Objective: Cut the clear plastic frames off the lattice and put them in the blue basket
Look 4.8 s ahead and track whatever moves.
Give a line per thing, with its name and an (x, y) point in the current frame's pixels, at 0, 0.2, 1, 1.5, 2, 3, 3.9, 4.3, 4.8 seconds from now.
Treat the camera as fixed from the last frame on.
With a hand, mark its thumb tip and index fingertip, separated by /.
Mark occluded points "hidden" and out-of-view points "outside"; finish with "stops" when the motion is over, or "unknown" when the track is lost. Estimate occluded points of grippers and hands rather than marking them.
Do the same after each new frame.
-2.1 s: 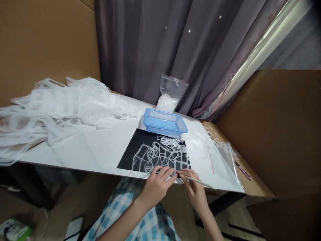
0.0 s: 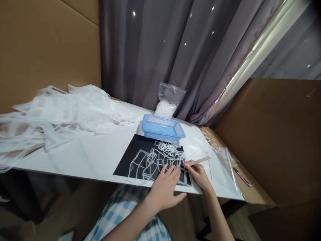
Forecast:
white pen-style craft knife: (198, 161) (196, 162) (195, 171) (196, 169) (197, 168) (203, 156) (219, 147) (203, 156) (200, 169)
right hand: (184, 164)/(183, 166) (183, 165)/(182, 167) (186, 169)/(182, 167) (186, 167)/(181, 166) (186, 168)/(182, 167) (191, 155)/(188, 156) (202, 142)/(198, 141) (190, 158)/(187, 160) (190, 168)/(188, 167)

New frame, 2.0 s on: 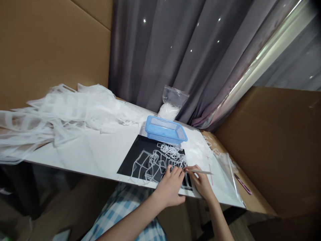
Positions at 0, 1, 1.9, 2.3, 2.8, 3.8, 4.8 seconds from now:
white pen-style craft knife: (199, 171) (205, 160) (222, 152) (205, 160) (202, 173) (218, 155) (204, 183)
left hand: (187, 197)/(185, 174) (185, 197)/(185, 177) (186, 197)/(185, 176) (184, 196)/(188, 176) (184, 196)/(188, 176) (184, 194)/(186, 177) (175, 197)/(184, 189)
right hand: (188, 171)/(184, 170) (194, 158)/(191, 159) (205, 146)/(200, 145) (193, 161)/(189, 163) (192, 171)/(189, 170) (205, 151)/(200, 151) (189, 185)/(185, 187)

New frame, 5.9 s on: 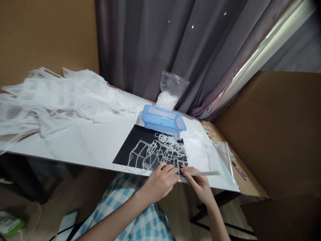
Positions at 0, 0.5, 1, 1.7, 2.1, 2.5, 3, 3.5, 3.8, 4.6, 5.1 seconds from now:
white pen-style craft knife: (202, 173) (199, 173) (202, 174) (212, 166) (226, 153) (211, 161) (200, 152) (217, 161) (213, 171) (219, 181) (219, 181)
translucent plastic lattice: (156, 156) (156, 156) (156, 156) (157, 158) (157, 158) (156, 157) (157, 158) (157, 157) (158, 157) (163, 163) (163, 163)
left hand: (174, 181)/(180, 177) (174, 175)/(178, 173) (176, 176)/(180, 175) (172, 176)/(178, 175) (171, 176)/(178, 175) (175, 180)/(182, 171) (191, 181)/(189, 183) (189, 169)/(187, 173) (187, 166)/(187, 171) (165, 144)/(167, 150) (169, 146)/(169, 148)
right hand: (186, 174)/(181, 173) (184, 173)/(180, 173) (187, 173)/(182, 173) (197, 158)/(192, 155) (209, 146)/(205, 144) (197, 158)/(194, 158) (191, 151)/(188, 153) (200, 155)/(194, 152) (197, 167)/(190, 166) (203, 172)/(197, 170) (201, 173)/(196, 171)

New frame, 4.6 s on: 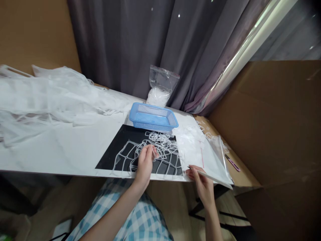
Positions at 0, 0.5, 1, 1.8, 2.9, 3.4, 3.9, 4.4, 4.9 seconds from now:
white pen-style craft knife: (211, 177) (211, 178) (209, 177) (246, 33) hidden outside (251, 95) (203, 150) (202, 148)
translucent plastic lattice: (153, 163) (154, 163) (152, 164) (147, 134) (163, 93) (208, 100) hidden hidden hidden
left hand: (153, 144)/(156, 149) (158, 146)/(159, 148) (155, 146)/(152, 140) (114, 136)/(117, 132) (135, 147)/(134, 139) (134, 145)/(133, 140) (142, 136)/(142, 132) (154, 142)/(155, 137) (159, 142)/(159, 132)
right hand: (194, 170)/(189, 168) (193, 170)/(188, 169) (193, 171)/(188, 168) (195, 58)/(193, 69) outside outside/(292, 0) (250, 82)/(247, 85) (201, 144)/(202, 145) (174, 141)/(172, 134)

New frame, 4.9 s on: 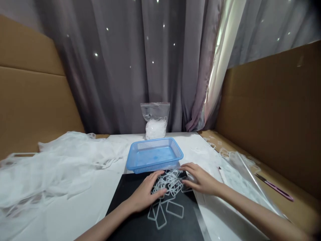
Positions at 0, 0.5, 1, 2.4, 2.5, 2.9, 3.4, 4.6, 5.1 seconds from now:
bunch of clear plastic frames: (168, 186) (167, 187) (168, 193) (165, 194) (166, 193) (171, 196) (168, 202) (160, 175) (157, 153)
left hand: (166, 190)/(165, 173) (162, 191)/(163, 174) (160, 195)/(166, 183) (163, 193)/(171, 175) (165, 196)/(169, 172) (173, 233)/(180, 195) (168, 211)/(161, 217) (165, 169)/(159, 178) (160, 148)/(156, 140)
right hand: (185, 181)/(180, 170) (180, 177)/(178, 174) (177, 184)/(175, 179) (173, 185)/(169, 170) (176, 178)/(173, 175) (186, 163)/(185, 157) (185, 168)/(183, 170) (195, 173)/(192, 173) (204, 187)/(198, 185)

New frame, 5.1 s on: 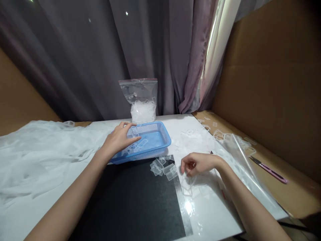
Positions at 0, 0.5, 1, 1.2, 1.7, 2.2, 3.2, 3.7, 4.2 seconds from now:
small clear rectangular plastic frame: (189, 185) (178, 178) (142, 136) hidden hidden hidden hidden hidden hidden
small clear rectangular plastic frame: hidden hidden hidden hidden hidden hidden (182, 139) (181, 140) (157, 139)
left hand: (140, 137)/(136, 127) (172, 166)/(171, 158) (147, 133)/(145, 131) (149, 128)/(149, 120) (180, 139)/(178, 136) (163, 125)/(158, 129) (178, 146)/(180, 141) (175, 144)/(177, 136) (187, 164)/(192, 163)
right hand: (190, 178)/(183, 176) (182, 173)/(181, 171) (181, 144)/(181, 141) (190, 134)/(191, 134) (191, 135)/(191, 135) (179, 148)/(178, 148) (187, 136)/(187, 136) (189, 135)/(189, 136) (188, 134)/(190, 133)

